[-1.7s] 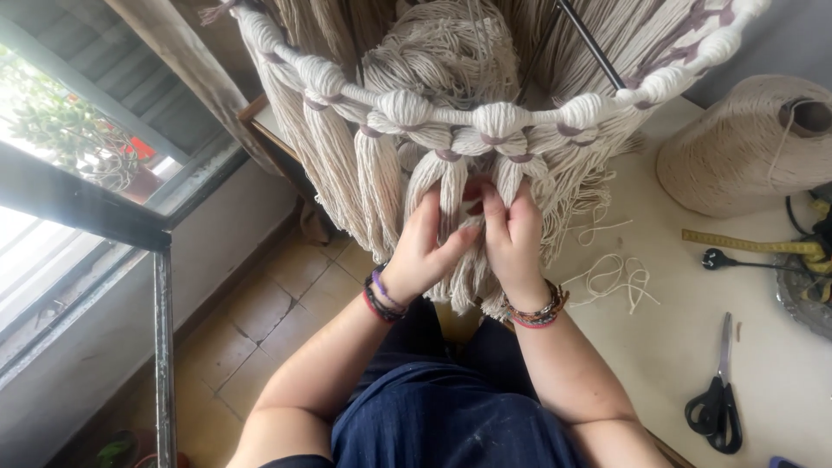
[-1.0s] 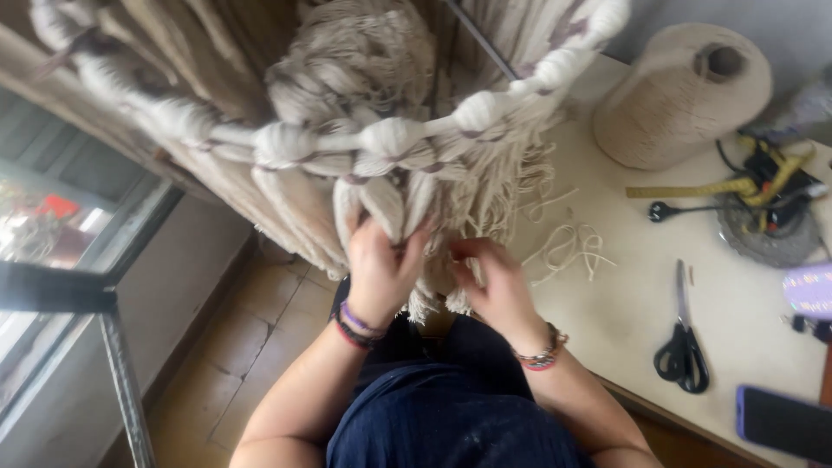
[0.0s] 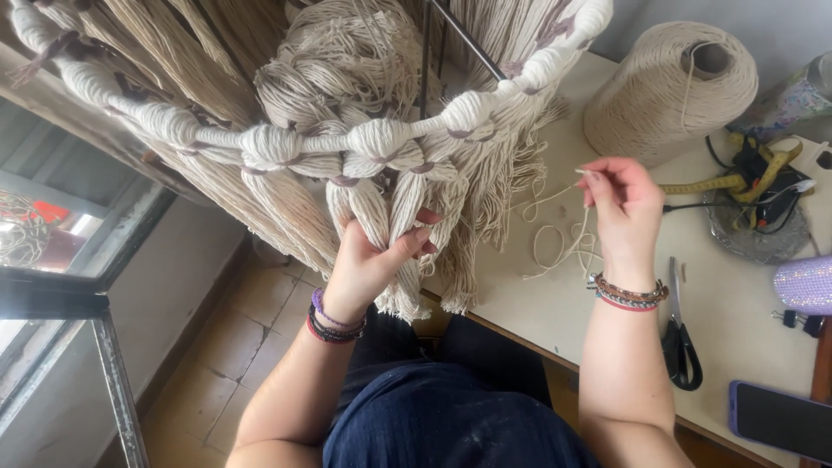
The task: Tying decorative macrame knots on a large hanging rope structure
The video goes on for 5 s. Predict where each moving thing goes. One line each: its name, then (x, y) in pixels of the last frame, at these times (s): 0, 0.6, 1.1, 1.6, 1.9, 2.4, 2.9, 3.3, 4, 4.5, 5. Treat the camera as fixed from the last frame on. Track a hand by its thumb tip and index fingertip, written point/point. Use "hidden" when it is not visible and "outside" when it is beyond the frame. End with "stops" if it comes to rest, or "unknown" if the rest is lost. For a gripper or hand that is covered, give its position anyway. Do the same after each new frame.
large cream macrame hanging on a ring frame: (338, 127) (358, 122) (365, 125) (374, 123) stops
short piece of cream string: (577, 208) (439, 217) (434, 201) (438, 209) (443, 200) (388, 248) (388, 237) (397, 235) (404, 225) (394, 237) (396, 229)
left hand: (435, 232)/(438, 218) (419, 225)/(402, 235) (371, 260)/(353, 233) (321, 219)/(311, 228) (372, 250)/(391, 262) (390, 245)/(413, 255) (398, 262)/(401, 251) (376, 282)/(403, 265) (396, 211)/(397, 191) (410, 258)/(393, 243) (367, 233)/(379, 236)
right hand: (589, 171)/(588, 166) (444, 221)/(459, 210) (463, 214)/(452, 208) (447, 209)/(441, 193) (471, 195)/(469, 188) (435, 257)/(435, 251) (409, 226)/(413, 229) (441, 225)/(431, 227) (419, 231)/(421, 225) (423, 229)/(412, 234) (416, 228)/(425, 209)

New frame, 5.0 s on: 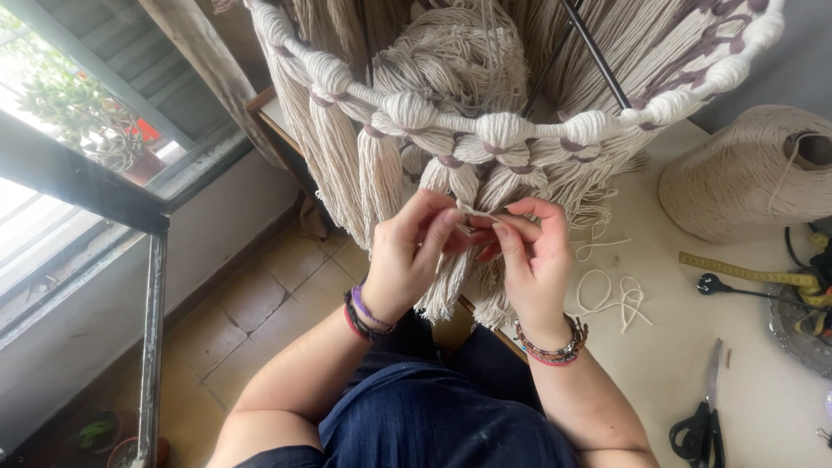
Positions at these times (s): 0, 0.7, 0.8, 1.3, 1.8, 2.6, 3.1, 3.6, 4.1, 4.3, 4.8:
short piece of cream string: (478, 214) (476, 200) (477, 199) (472, 200) (472, 201) (472, 199) (481, 208) (475, 197) stops
left hand: (450, 211)/(457, 218) (432, 207)/(448, 217) (435, 208)/(448, 212) (432, 204)/(446, 213) (427, 202)/(438, 209) (415, 200)/(418, 205) (430, 222)/(434, 236) (437, 221)/(433, 224) (451, 199)/(428, 211) (449, 193)/(425, 214) (445, 200)/(428, 217)
right hand: (491, 222)/(502, 208) (522, 196)/(518, 203) (525, 199)/(522, 205) (495, 212)/(516, 199) (515, 201)/(518, 202) (530, 202)/(534, 205) (557, 205)/(538, 224) (562, 187)/(546, 206) (496, 205)/(514, 227) (502, 202)/(515, 237) (514, 202)/(532, 241)

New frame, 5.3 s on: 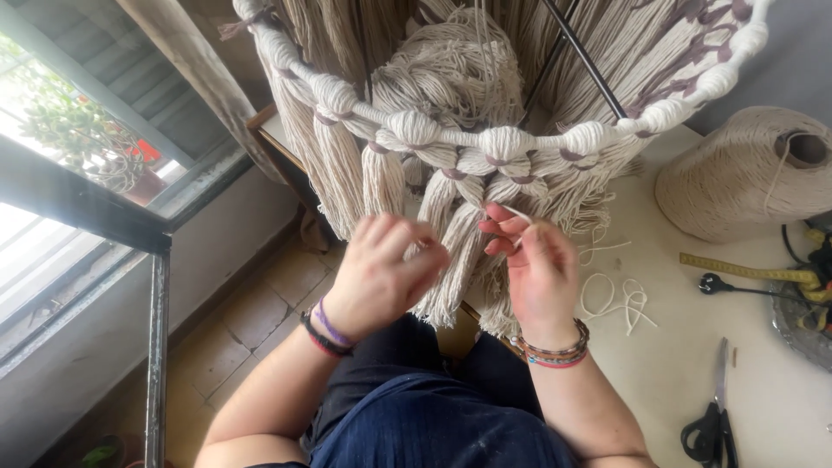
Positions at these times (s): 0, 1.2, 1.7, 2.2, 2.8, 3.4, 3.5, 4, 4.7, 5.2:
large cream macrame hanging on a ring frame: (474, 130) (474, 130) (474, 130) (474, 130) (472, 133) (470, 131) (472, 130) (493, 135) (478, 141) (472, 145)
short piece of cream string: (494, 212) (516, 237) (494, 219) (485, 214) (480, 212) (480, 212) (480, 212) hidden hidden hidden
left hand: (445, 256)/(435, 258) (490, 244)/(519, 233) (464, 225)/(460, 218) (448, 218)/(457, 223) (475, 259)/(460, 212) (404, 211)/(360, 165) (400, 195)/(380, 157) (451, 221)/(448, 199) (437, 228)/(426, 208) (424, 241)/(418, 217)
right hand: (532, 230)/(506, 230) (518, 241)/(506, 238) (539, 226)/(514, 228) (538, 204)/(543, 244) (484, 243)/(521, 210) (465, 244)/(504, 211) (449, 228)/(492, 188) (539, 195)/(538, 186) (418, 236)/(448, 188) (431, 217)/(447, 203)

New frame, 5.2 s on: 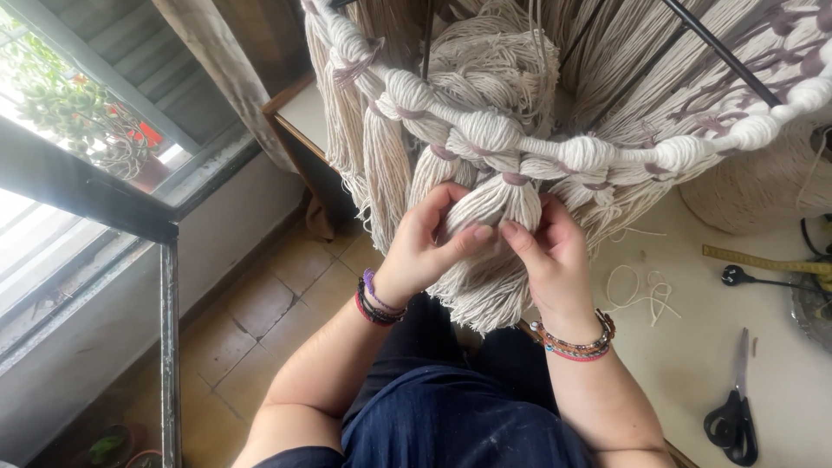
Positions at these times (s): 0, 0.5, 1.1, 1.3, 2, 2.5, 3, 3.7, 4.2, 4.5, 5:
large cream macrame hanging on a ring frame: (539, 135) (537, 134) (537, 132) (540, 134) (513, 127) (512, 126) (520, 126) (525, 135) (526, 131) (531, 135) (546, 132)
short piece of cream string: (634, 289) (634, 289) (634, 289) (634, 289) (634, 289) (664, 266) (691, 225) (577, 227) (576, 215) (592, 210) (601, 228)
left hand: (487, 234)/(476, 209) (413, 234)/(419, 226) (441, 310)/(452, 270) (548, 278)/(524, 207) (550, 226)/(545, 235) (552, 240)/(547, 242) (561, 252)/(541, 273) (553, 264)/(537, 281) (529, 276)/(506, 240) (490, 251)/(487, 227) (497, 225)/(487, 242)
right hand: (501, 211)/(514, 196) (536, 262)/(528, 266) (513, 300)/(517, 306) (493, 292)/(516, 307) (629, 310)/(633, 289) (678, 242)/(678, 237) (732, 222)/(735, 220) (590, 228)/(595, 225) (588, 220)/(592, 222) (606, 212)/(611, 215) (620, 235)/(639, 230)

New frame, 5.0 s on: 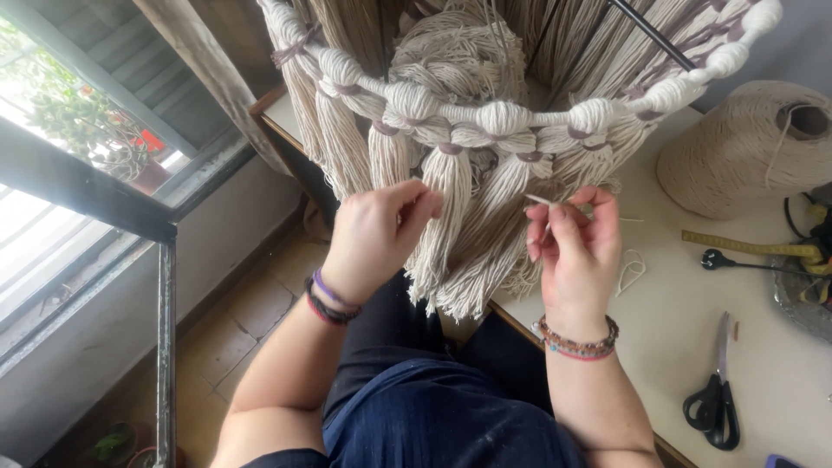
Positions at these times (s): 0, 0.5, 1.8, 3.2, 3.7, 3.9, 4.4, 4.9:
short piece of cream string: (538, 200) (490, 219) (475, 218) (474, 219) (483, 205) (476, 211) (486, 213) (485, 206)
left hand: (434, 197)/(429, 215) (474, 207)/(500, 220) (488, 227)/(502, 229) (477, 258)/(505, 262) (483, 181)/(486, 179) (443, 219)/(443, 208) (493, 219)/(482, 231) (473, 242)/(453, 227)
right hand: (557, 206)/(576, 201) (512, 240)/(535, 250) (520, 238)/(523, 230) (514, 234)/(487, 223) (497, 211)/(490, 211) (492, 228)/(487, 222) (505, 205)/(497, 210) (504, 198)/(497, 199)

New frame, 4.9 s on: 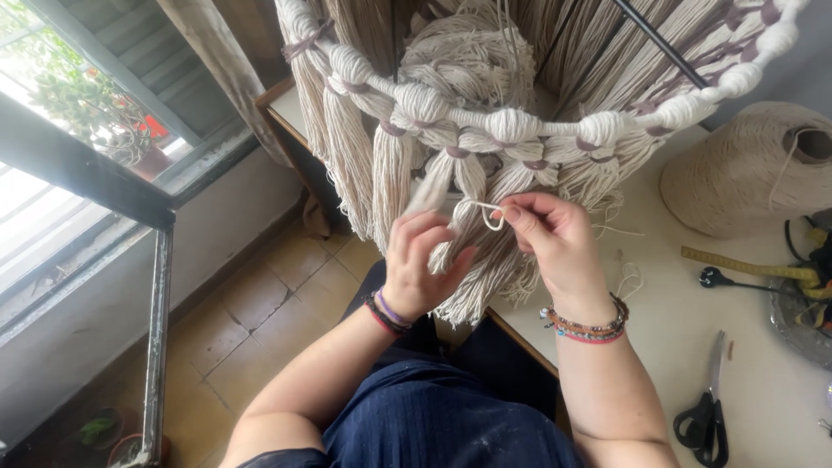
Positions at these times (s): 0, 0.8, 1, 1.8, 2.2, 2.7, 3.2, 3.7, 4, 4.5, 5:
short piece of cream string: (486, 212) (484, 203) (479, 208) (479, 201) (475, 195) (475, 198) (472, 200) (473, 199) (479, 198) (483, 195) (492, 203)
left hand: (472, 248)/(453, 231) (438, 199)/(451, 224) (439, 195)/(454, 220) (427, 188)/(438, 203) (425, 184)/(437, 204) (419, 188)/(421, 214) (411, 189)/(411, 212) (410, 202)/(407, 229) (395, 182)/(403, 212) (429, 200)/(419, 194) (446, 231)/(441, 253)
right hand: (506, 205)/(499, 205) (525, 205)/(523, 203) (512, 209)/(512, 202) (516, 202)/(513, 194) (503, 195)/(511, 191) (510, 208)/(517, 201) (530, 209)/(533, 203) (530, 205)/(538, 205) (534, 200)/(549, 203) (548, 197)/(563, 200) (526, 212)/(522, 211)

